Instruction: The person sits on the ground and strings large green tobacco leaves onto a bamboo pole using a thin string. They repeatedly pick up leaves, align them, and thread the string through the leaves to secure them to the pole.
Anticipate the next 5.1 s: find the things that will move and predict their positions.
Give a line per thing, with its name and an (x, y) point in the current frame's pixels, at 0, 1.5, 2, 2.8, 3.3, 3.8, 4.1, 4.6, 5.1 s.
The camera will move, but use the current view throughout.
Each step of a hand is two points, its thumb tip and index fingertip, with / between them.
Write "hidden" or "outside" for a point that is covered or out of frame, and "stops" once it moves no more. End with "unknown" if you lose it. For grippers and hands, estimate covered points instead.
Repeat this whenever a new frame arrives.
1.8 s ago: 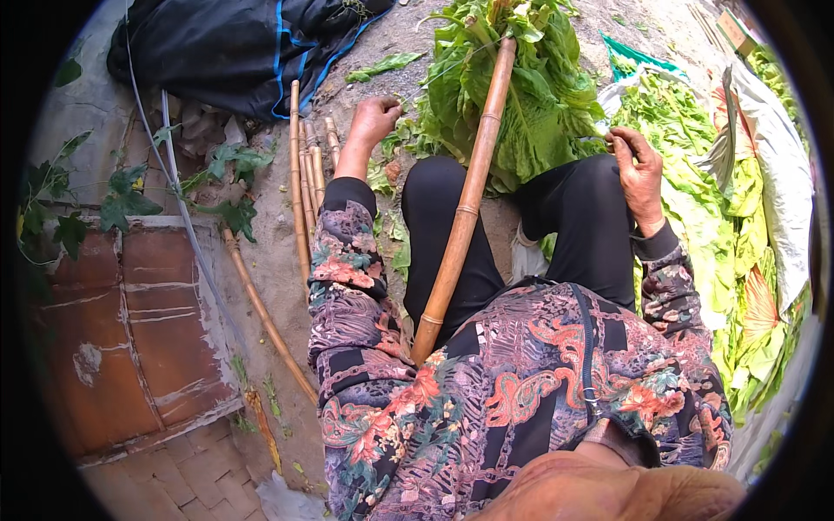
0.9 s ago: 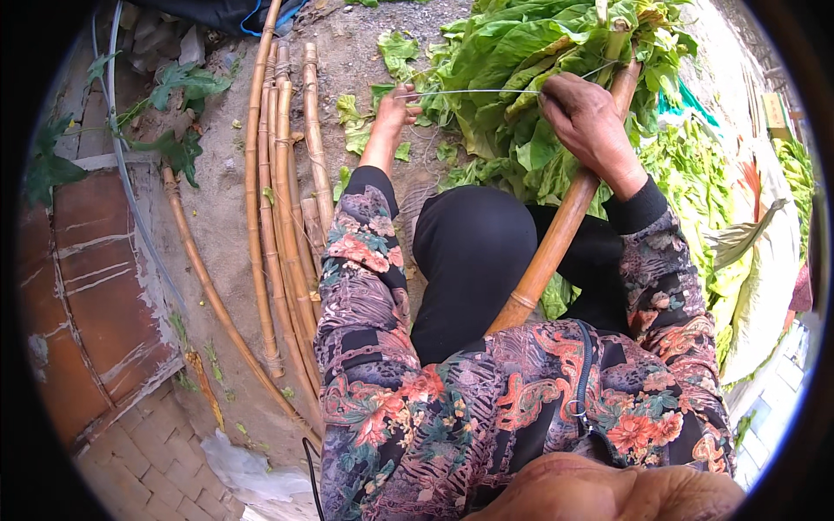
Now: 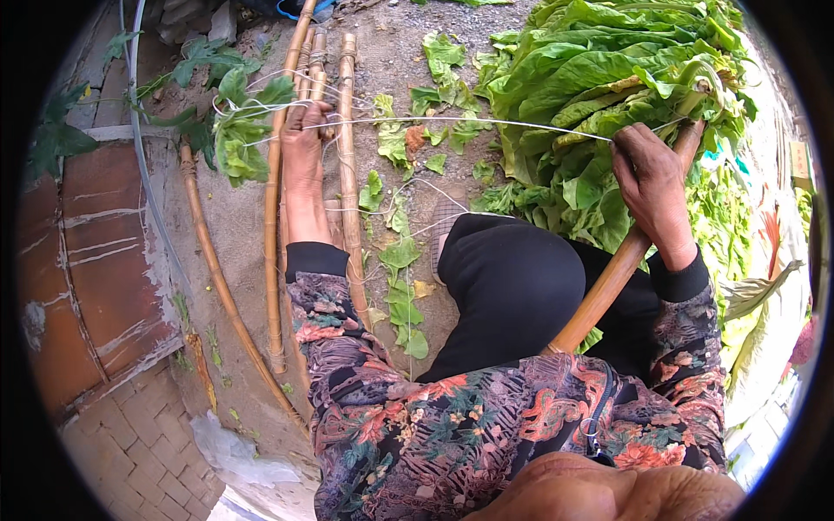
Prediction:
bamboo pole strung with tobacco leaves: (632, 247) (594, 200) stops
thin white string: (469, 120) (486, 224) (501, 210) (447, 209) (399, 224) (370, 240) (577, 120) (576, 73) (653, 140)
small green leaf sprig: (245, 124) (451, 116) (459, 112) (512, 79) (482, 101) (502, 76) (389, 129) hidden hidden
left hand: (318, 105)/(328, 109) (396, 263)/(390, 240) (374, 186)/(377, 181) (364, 277)/(374, 267) (301, 276)/(301, 276) (321, 276)/(313, 275) (465, 223)/(465, 209) (539, 81)/(520, 48) (637, 191)/(638, 179)
right hand: (617, 149)/(627, 153) (469, 160)/(451, 141) (483, 155)/(476, 125) (509, 102)/(511, 104) (518, 104)/(513, 110) (539, 101)/(521, 92) (432, 180)/(445, 90) (633, 200)/(639, 187) (625, 247)/(632, 242)

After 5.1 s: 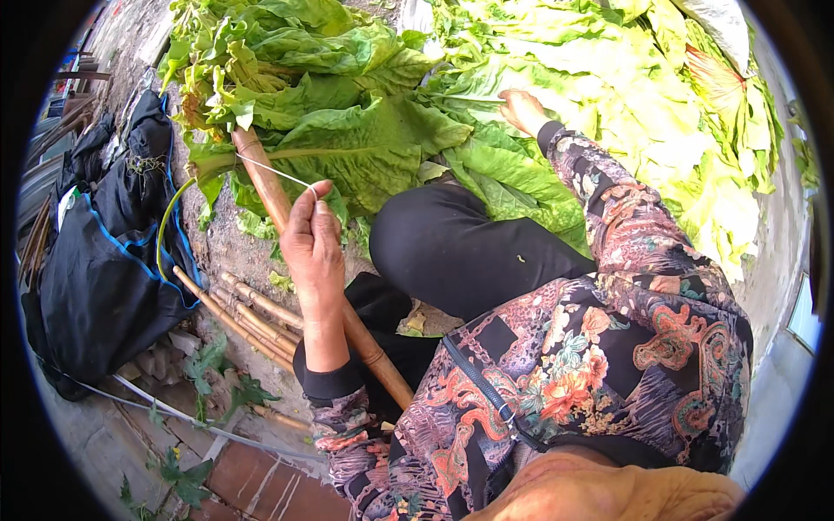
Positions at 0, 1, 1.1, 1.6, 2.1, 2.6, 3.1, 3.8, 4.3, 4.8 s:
thin white string: (276, 171) (272, 162) (273, 150) (268, 162) (284, 168) (272, 173) (277, 161) (266, 162) (270, 155) (295, 144)
bunch of broad green tobacco leaves: (521, 111) (541, 110) (565, 107) (572, 133) (584, 116) (579, 103) (514, 61) (496, 141) (437, 191) (424, 70)
left hand: (326, 204)/(325, 184) (331, 177)/(323, 165) (326, 161)/(318, 149) (301, 178)/(305, 170) (329, 191)/(323, 180) (328, 195)/(322, 183) (325, 180)/(323, 173) (341, 168)/(339, 163) (354, 172)/(345, 157) (386, 169)/(355, 161)
right hand: (499, 111)/(501, 97) (546, 121)/(531, 91) (578, 122)/(565, 85) (562, 123)/(560, 115) (573, 112)/(575, 103) (574, 100)/(574, 90) (495, 39)/(482, 30) (484, 41)/(468, 30) (399, 179)/(382, 187) (381, 20)/(360, 5)

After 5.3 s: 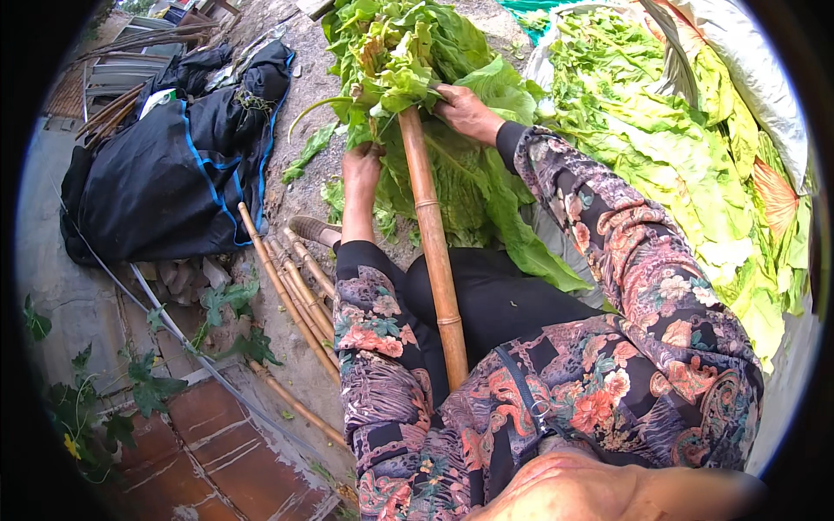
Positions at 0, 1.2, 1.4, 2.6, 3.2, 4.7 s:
thin white string: hidden (395, 165) (403, 151) (392, 183) (417, 142) (423, 141)
bunch of green tobacco leaves: hidden (642, 163) (625, 164) (466, 172) (490, 166) (484, 188)
bunch of long green tobacco leaves: hidden hidden hidden hidden (628, 208) (627, 264)
left hand: (373, 143)/(379, 148) (411, 187)/(418, 178) (453, 185)/(429, 163) (385, 216)/(386, 217) (446, 165)/(434, 180) (460, 162)/(447, 166)
right hand: (433, 108)/(419, 97) (632, 151)/(631, 152) (606, 168)/(609, 155) (419, 175)/(412, 179) (388, 124)/(375, 114) (604, 254)/(604, 237)

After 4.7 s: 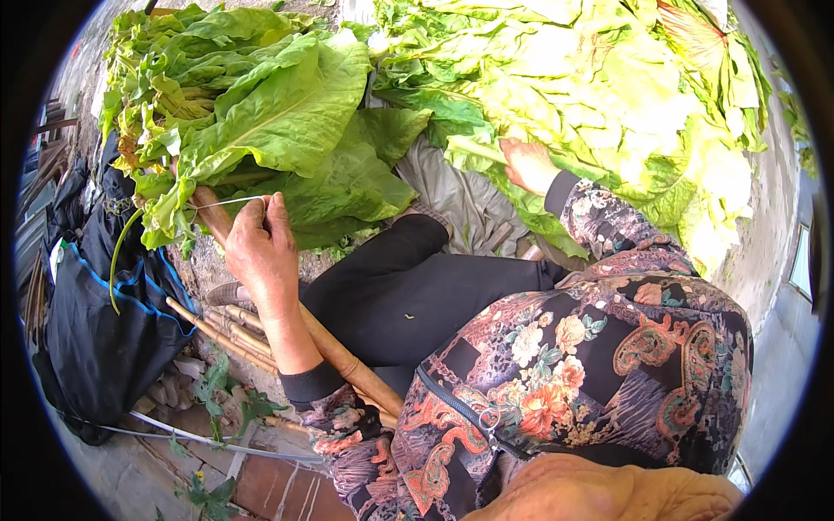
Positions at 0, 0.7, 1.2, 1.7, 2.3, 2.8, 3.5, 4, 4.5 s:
thin white string: (232, 201) (230, 203) (234, 179) (224, 173) (217, 193) (237, 215) (211, 201) (193, 192) (206, 185)
bunch of long green tobacco leaves: (541, 176) (477, 149) (478, 169) (419, 182) (395, 198) (310, 165) (311, 123) (325, 166) (325, 166)
bunch of mottled yellowish tobacco leaves: hidden hidden hidden hidden hidden hidden hidden (503, 142) (488, 121)
left hand: (278, 197)/(272, 204) (283, 200)/(277, 202) (337, 175)/(275, 162) (326, 154)/(240, 146) (299, 192)/(259, 156) (303, 237)/(298, 233) (183, 166)/(190, 160) (208, 207)/(221, 193) (222, 197)/(234, 186)
right hand: (512, 168)/(505, 149) (463, 131)/(461, 125) (488, 170)/(494, 161) (466, 212)/(453, 206) (354, 75)/(376, 42) (271, 148)/(255, 132) (214, 128)/(219, 107) (452, 99)/(451, 90) (468, 87)/(462, 75)

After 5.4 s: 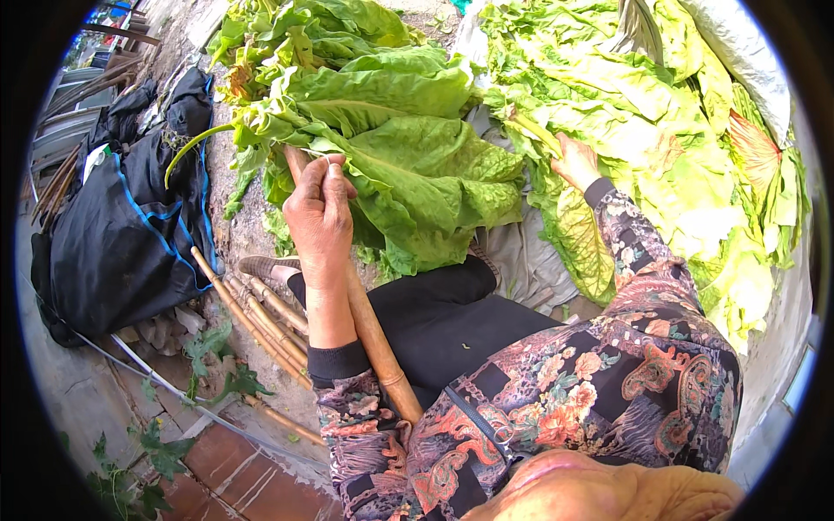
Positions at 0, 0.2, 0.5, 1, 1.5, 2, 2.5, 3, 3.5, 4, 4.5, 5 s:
thin white string: (308, 151) (306, 157) (303, 168) (297, 187) (321, 155) (345, 126) (330, 156) (328, 165) (318, 182) (307, 202) (327, 187) (333, 165)
bunch of mottled yellowish tobacco leaves: (573, 202) (536, 210) (439, 237) (474, 244) (407, 227) (423, 184) (410, 214) stops
bunch of narrow yellow-green tobacco leaves: hidden hidden hidden hidden hidden (588, 164) (551, 174) (506, 175) (412, 122) (412, 131) stops
bunch of brown-tipped pale tobacco leaves: hidden hidden hidden hidden hidden (618, 153) (618, 153) (618, 153) (618, 153) (599, 142) (604, 164) (539, 169)
left hand: (342, 170)/(340, 160) (403, 185)/(346, 138) (346, 171)/(336, 151) (306, 228)/(311, 221) (263, 182)/(264, 179) (403, 144)/(410, 145) (393, 179)/(397, 175) (381, 194)/(380, 176) (278, 167)/(281, 165) (315, 229)/(320, 223) (356, 210)/(359, 205) (409, 213)/(365, 169)
right hand: (554, 160)/(558, 144) (532, 183)/(529, 159) (408, 201)/(409, 153) (431, 226)/(429, 215) (342, 207)/(332, 195) (329, 166)/(322, 161) (540, 145)/(539, 140) (481, 133)/(472, 101) (356, 142)/(336, 128) (523, 120)/(525, 112) (552, 129)/(554, 118) (541, 139)/(531, 116)

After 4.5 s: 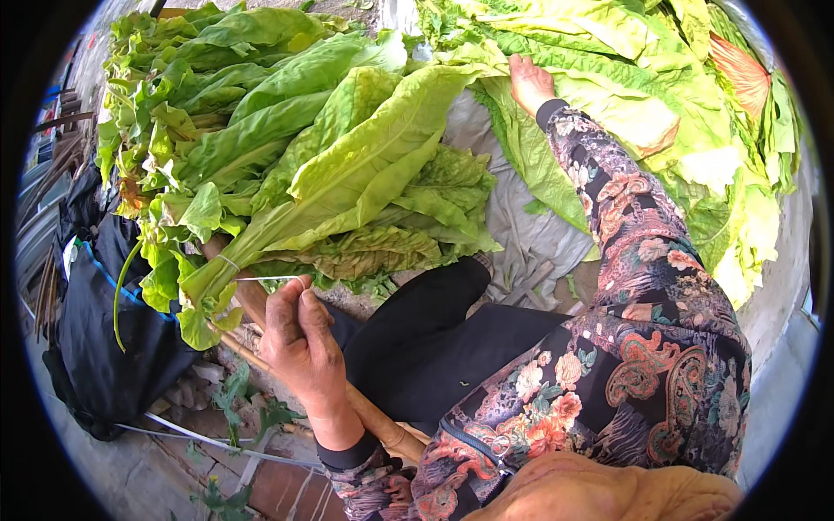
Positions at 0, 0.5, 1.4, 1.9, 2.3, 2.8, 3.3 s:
thin white string: (265, 277) (264, 238) (286, 314) (305, 356) (281, 266) (241, 228) (253, 262)
bunch of brown-tipped pale tobacco leaves: (586, 104) (513, 136) (405, 183) (425, 234) (431, 158) (407, 145) (404, 237)
bunch of crinkled green tobacco leaves: hidden hidden hidden hidden hidden (538, 160) (534, 127)
left hand: (304, 292)/(306, 281) (366, 267)/(302, 223) (309, 240)/(277, 195) (318, 242)/(270, 226) (297, 296)/(298, 290) (241, 250)/(241, 250) (282, 261)/(276, 249)
right hand: (519, 78)/(520, 66) (509, 116)/(491, 86) (359, 129)/(341, 114) (359, 258)/(336, 229) (340, 229)/(331, 210) (283, 219)/(276, 208) (488, 79)/(495, 74)

